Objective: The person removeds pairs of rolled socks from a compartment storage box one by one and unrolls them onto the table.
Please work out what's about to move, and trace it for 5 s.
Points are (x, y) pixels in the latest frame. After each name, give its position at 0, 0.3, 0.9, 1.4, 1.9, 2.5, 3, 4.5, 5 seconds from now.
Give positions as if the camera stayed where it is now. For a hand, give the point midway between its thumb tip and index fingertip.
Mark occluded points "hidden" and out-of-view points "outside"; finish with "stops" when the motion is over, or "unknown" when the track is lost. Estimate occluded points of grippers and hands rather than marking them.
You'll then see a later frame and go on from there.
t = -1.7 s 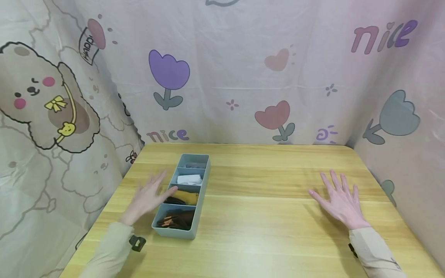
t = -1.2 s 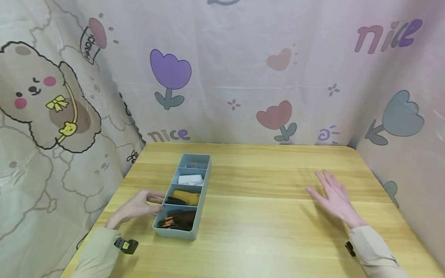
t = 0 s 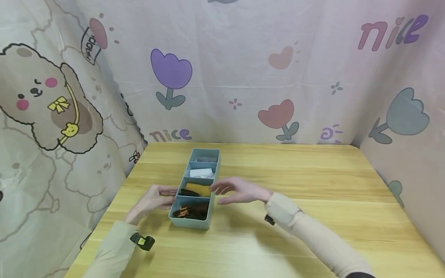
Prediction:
brown sock with orange stripe: (191, 211) (191, 211) (193, 208) (192, 208) (192, 205) (221, 180) (252, 178) (259, 178) (259, 182)
brown sock with orange stripe: (191, 212) (191, 212) (193, 209) (192, 208) (192, 206) (221, 181) (252, 180) (259, 180) (259, 183)
left hand: (172, 196) (173, 195) (173, 194) (174, 194) (173, 194) (169, 194) (194, 174) (247, 177) (247, 175)
right hand: (210, 197) (189, 206) (178, 212) (179, 218) (179, 211) (214, 182) (249, 179) (263, 180) (259, 180)

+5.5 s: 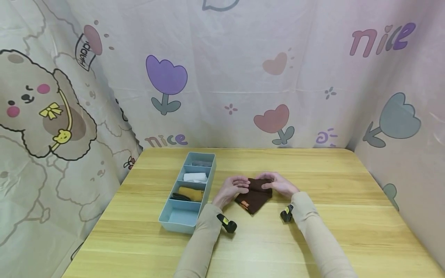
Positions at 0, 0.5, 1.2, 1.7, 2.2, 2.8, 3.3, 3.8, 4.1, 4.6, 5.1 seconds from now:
brown sock with orange stripe: (254, 193) (254, 194) (252, 192) (250, 189) (251, 187) (252, 186) stops
brown sock with orange stripe: (254, 195) (254, 196) (252, 194) (250, 191) (251, 189) (252, 188) stops
left hand: (244, 187) (241, 190) (238, 188) (236, 187) (240, 187) (245, 186) stops
right hand: (256, 185) (255, 186) (254, 185) (253, 181) (254, 174) (253, 175) (254, 171) (254, 170) (253, 166) (257, 164) (257, 167)

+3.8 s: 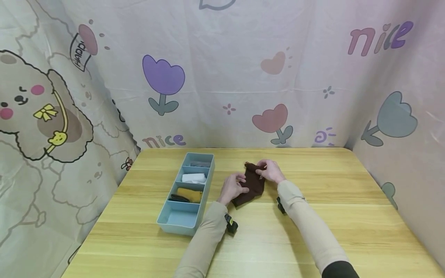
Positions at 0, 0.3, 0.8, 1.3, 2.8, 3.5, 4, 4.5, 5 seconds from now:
brown sock with orange stripe: (252, 185) (253, 184) (253, 183) (253, 183) (250, 184) (246, 181) (246, 179) (247, 178) (250, 177)
brown sock with orange stripe: (252, 188) (253, 187) (253, 186) (253, 186) (250, 187) (245, 183) (245, 182) (247, 181) (249, 179)
left hand: (244, 186) (244, 186) (244, 186) (244, 186) (234, 188) (237, 181) (233, 180) (232, 175) (232, 170)
right hand: (253, 170) (252, 166) (255, 164) (256, 167) (264, 168) (260, 175) (264, 179) (269, 182) (270, 185)

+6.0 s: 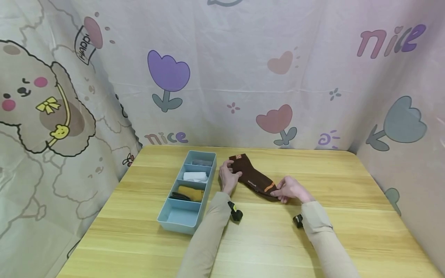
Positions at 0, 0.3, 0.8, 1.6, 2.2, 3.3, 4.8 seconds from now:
brown sock with orange stripe: (253, 178) (253, 178) (252, 178) (255, 177) (263, 173) (272, 173) (284, 172)
brown sock with orange stripe: (252, 180) (252, 180) (253, 184) (253, 184) (253, 184) (253, 184) (265, 182)
left hand: (233, 168) (232, 168) (233, 168) (233, 164) (243, 164) (252, 165) (265, 172)
right hand: (272, 195) (270, 195) (267, 194) (269, 189) (281, 181) (290, 174) (279, 192)

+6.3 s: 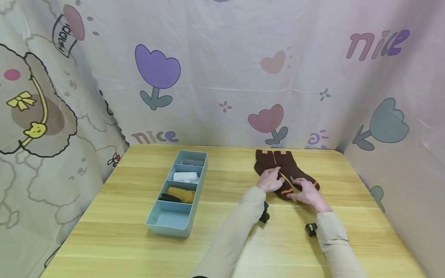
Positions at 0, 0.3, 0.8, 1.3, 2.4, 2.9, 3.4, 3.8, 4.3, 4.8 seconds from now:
left hand: (278, 173) (280, 173) (283, 173) (282, 173) (248, 146) (181, 161) (154, 192) (154, 198) stops
right hand: (288, 191) (290, 190) (292, 190) (293, 190) (278, 176) (248, 172) (194, 186) (171, 198) (165, 202) (165, 201)

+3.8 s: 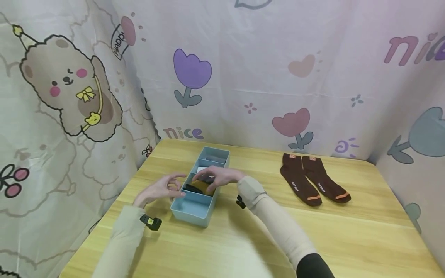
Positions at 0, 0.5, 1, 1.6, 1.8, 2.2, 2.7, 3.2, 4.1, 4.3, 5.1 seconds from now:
mustard socks with striped cuffs: (199, 187) (199, 186) (199, 187) (198, 187) (196, 185) (199, 180) (233, 197) (254, 206) (260, 210) stops
left hand: (179, 187) (181, 190) (180, 188) (179, 187) (177, 187) (174, 187) (196, 184) (241, 199) (246, 206) (249, 213) (246, 218)
right hand: (194, 188) (189, 191) (189, 191) (189, 190) (187, 186) (189, 177) (224, 194) (253, 208) (260, 209) (260, 208) (259, 205)

